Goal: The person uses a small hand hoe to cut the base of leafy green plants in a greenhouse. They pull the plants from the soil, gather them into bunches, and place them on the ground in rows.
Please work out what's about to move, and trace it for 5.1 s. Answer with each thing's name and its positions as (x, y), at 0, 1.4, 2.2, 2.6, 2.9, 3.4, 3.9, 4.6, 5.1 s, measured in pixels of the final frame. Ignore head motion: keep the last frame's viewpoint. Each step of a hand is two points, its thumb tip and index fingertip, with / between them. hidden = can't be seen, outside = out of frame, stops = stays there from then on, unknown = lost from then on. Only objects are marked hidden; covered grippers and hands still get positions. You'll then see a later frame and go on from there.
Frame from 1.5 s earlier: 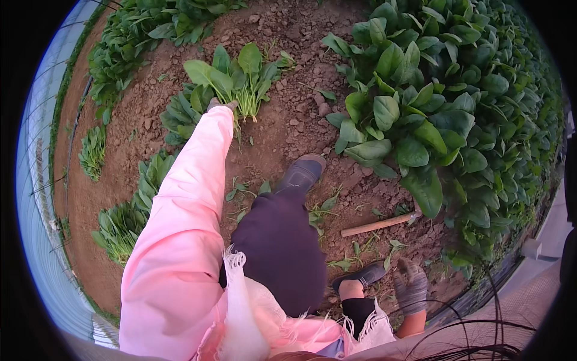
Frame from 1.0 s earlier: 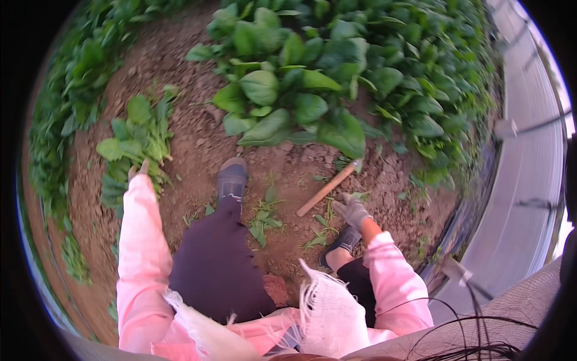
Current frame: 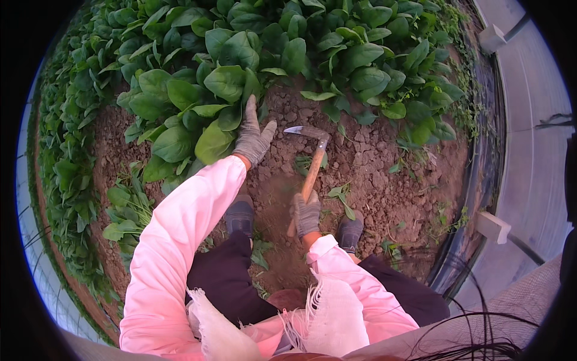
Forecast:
small wooden-handled hand hoe: (313, 171) (303, 99) (281, 101) (281, 110) (301, 131) stops
bunch of spinach: hidden (239, 50) (233, 52) (230, 54) (223, 57) (227, 71) (209, 37) (252, 350) (321, 326)
left hand: (272, 123)/(251, 95) (255, 80)/(262, 65) (246, 82)/(248, 73) (246, 82)/(248, 75) (245, 82)/(247, 76) (251, 96)/(253, 72) (227, 41)/(204, 19) (270, 357)/(263, 314) (334, 320)/(330, 303)
right hand: (296, 193)/(300, 192) (288, 119)/(294, 120) (276, 120)/(287, 117) (277, 134)/(287, 133) (294, 157)/(303, 153) (304, 81)/(277, 78) (278, 11)/outside outside/(314, 326) (328, 351)/(363, 319)

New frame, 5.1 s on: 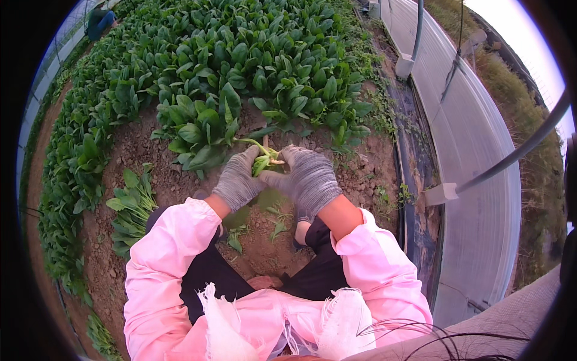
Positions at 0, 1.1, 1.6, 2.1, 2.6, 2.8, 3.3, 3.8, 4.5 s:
bunch of spinach: (261, 167) (233, 155) (225, 156) (227, 164) (229, 159) (232, 159) (220, 151) (241, 177) (112, 212)
left hand: (272, 178)/(266, 155) (243, 176)/(242, 152) (232, 170)/(234, 147) (237, 176)/(238, 156) (251, 185)/(255, 162) (247, 180)/(248, 155) (269, 174)/(271, 149) (276, 166)/(259, 137) (150, 191)/(175, 171)
right hand: (266, 179)/(284, 159) (251, 159)/(254, 155) (246, 163)/(250, 147) (265, 162)/(273, 146) (245, 162)/(245, 152) (283, 143)/(281, 156) (245, 167)/(250, 124) (303, 117)/(297, 114) (194, 259)/(181, 247)

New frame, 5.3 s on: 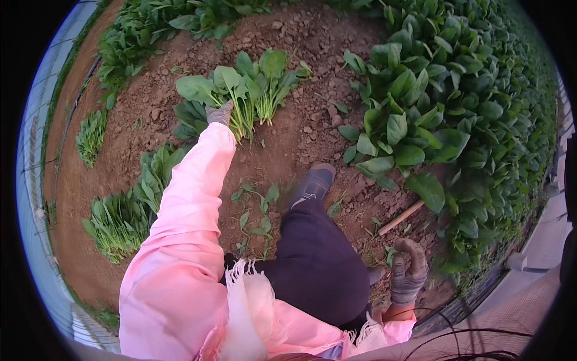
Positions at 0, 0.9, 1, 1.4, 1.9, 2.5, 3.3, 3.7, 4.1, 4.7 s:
small wooden-handled hand hoe: (403, 217) (403, 217) (403, 217) (401, 208) (401, 202) (396, 206) (377, 183) (365, 178) (357, 187) (371, 178)
bunch of spinach: (225, 97) (230, 94) (228, 90) (247, 85) stops
large-leaved spinach plant: hidden hidden hidden (419, 137) (419, 137) (423, 150) (397, 115) (392, 115) (394, 113) (408, 127)
left hand: (233, 96)/(211, 98) (231, 123)/(229, 107) (233, 120)/(231, 106) (371, 220)/(372, 219) (396, 161)/(419, 163) (410, 174)/(413, 171) (399, 144)/(398, 140) (396, 144)/(395, 140) (399, 144)/(400, 140) (413, 146)/(431, 146)
right hand: (396, 256)/(405, 243) (378, 237)/(382, 229) (383, 238)/(389, 232) (377, 225)/(384, 229) (387, 213)/(397, 220) (403, 213)/(400, 215) (390, 197)/(388, 200) (382, 192)/(383, 195) (372, 205)/(372, 209) (436, 198)/(429, 187)

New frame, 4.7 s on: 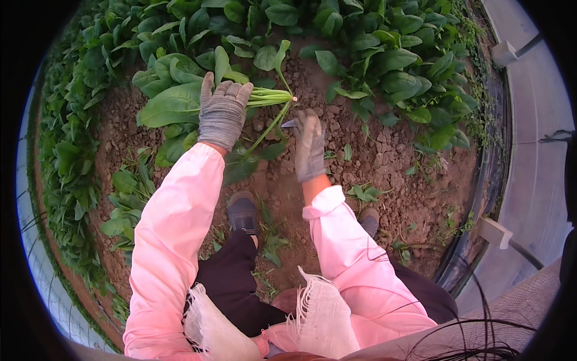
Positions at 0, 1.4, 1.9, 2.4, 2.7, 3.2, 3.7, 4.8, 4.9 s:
large-leaved spinach plant: (216, 101) (279, 327) (269, 286) (306, 305) (294, 269) (311, 315) (311, 303) (280, 255) (288, 252)
left hand: (239, 108)/(249, 85) (300, 321)/(317, 337) (289, 300)/(305, 305) (304, 292)/(306, 281) (281, 289)/(279, 259) (295, 300)/(301, 271) (313, 332)/(322, 298) (301, 275)/(298, 256) (306, 273)/(304, 253)
right hand: (314, 118)/(308, 108) outside/(359, 348) (367, 344)/(372, 321) outside/(373, 343) (452, 278)/(454, 258) outside (457, 299)/(467, 286) (425, 286)/(437, 257) (404, 312)/(418, 276)

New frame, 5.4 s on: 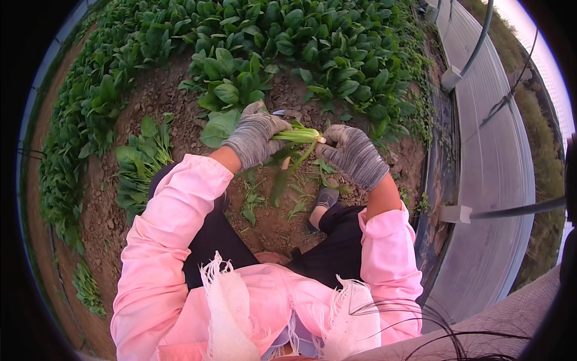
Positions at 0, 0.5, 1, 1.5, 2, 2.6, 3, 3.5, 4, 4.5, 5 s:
large-leaved spinach plant: (275, 140) (284, 142) (287, 91) (146, 192) (149, 211) (165, 236) (167, 239) (177, 228) (155, 235) (153, 236) hidden
left hand: (279, 143)/(287, 131) (293, 145)/(301, 135) (295, 199)/(320, 180) (147, 216)/(192, 176) (164, 209)/(172, 199) (185, 248)/(175, 253) (186, 252)/(171, 259) (202, 234)/(198, 229) (177, 231)/(161, 235) (171, 227)/(163, 234) (183, 179)/(183, 170)
right hand: (317, 149)/(322, 144) (303, 147)/(316, 115) (329, 109)/(334, 81) (209, 242)/(190, 233) (218, 232)/(194, 210) (255, 215)/(239, 196) (262, 212)/(255, 192) (283, 204)/(276, 187) (274, 196)/(271, 182) (275, 195)/(271, 181) (293, 166)/(295, 164)

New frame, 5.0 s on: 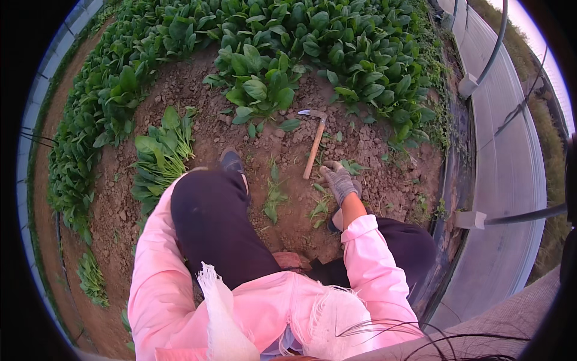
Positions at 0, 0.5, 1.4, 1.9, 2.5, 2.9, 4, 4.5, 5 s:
small wooden-handled hand hoe: (316, 146) (319, 144) (296, 129) (286, 129) (284, 139) (296, 125) (290, 128) (283, 114) (284, 112)
leafy spinach bunch: (257, 90) (257, 90) (252, 83) (252, 83) (251, 83) (251, 84) (242, 89) (239, 91) (239, 92)
left hand: (206, 175)/(206, 166) (304, 136)/(306, 131) (261, 113)/(266, 109) (262, 114)/(264, 111) (261, 110)/(261, 108) (261, 109)/(272, 104) (252, 106)/(251, 103) stops
right hand: (321, 167)/(323, 165) (308, 158)/(320, 153) (288, 133)/(290, 136) (278, 131)/(281, 136) (279, 145)/(285, 147) (289, 129)/(290, 133) (282, 131)/(284, 136) (278, 118)/(284, 118) (281, 116)/(287, 116)

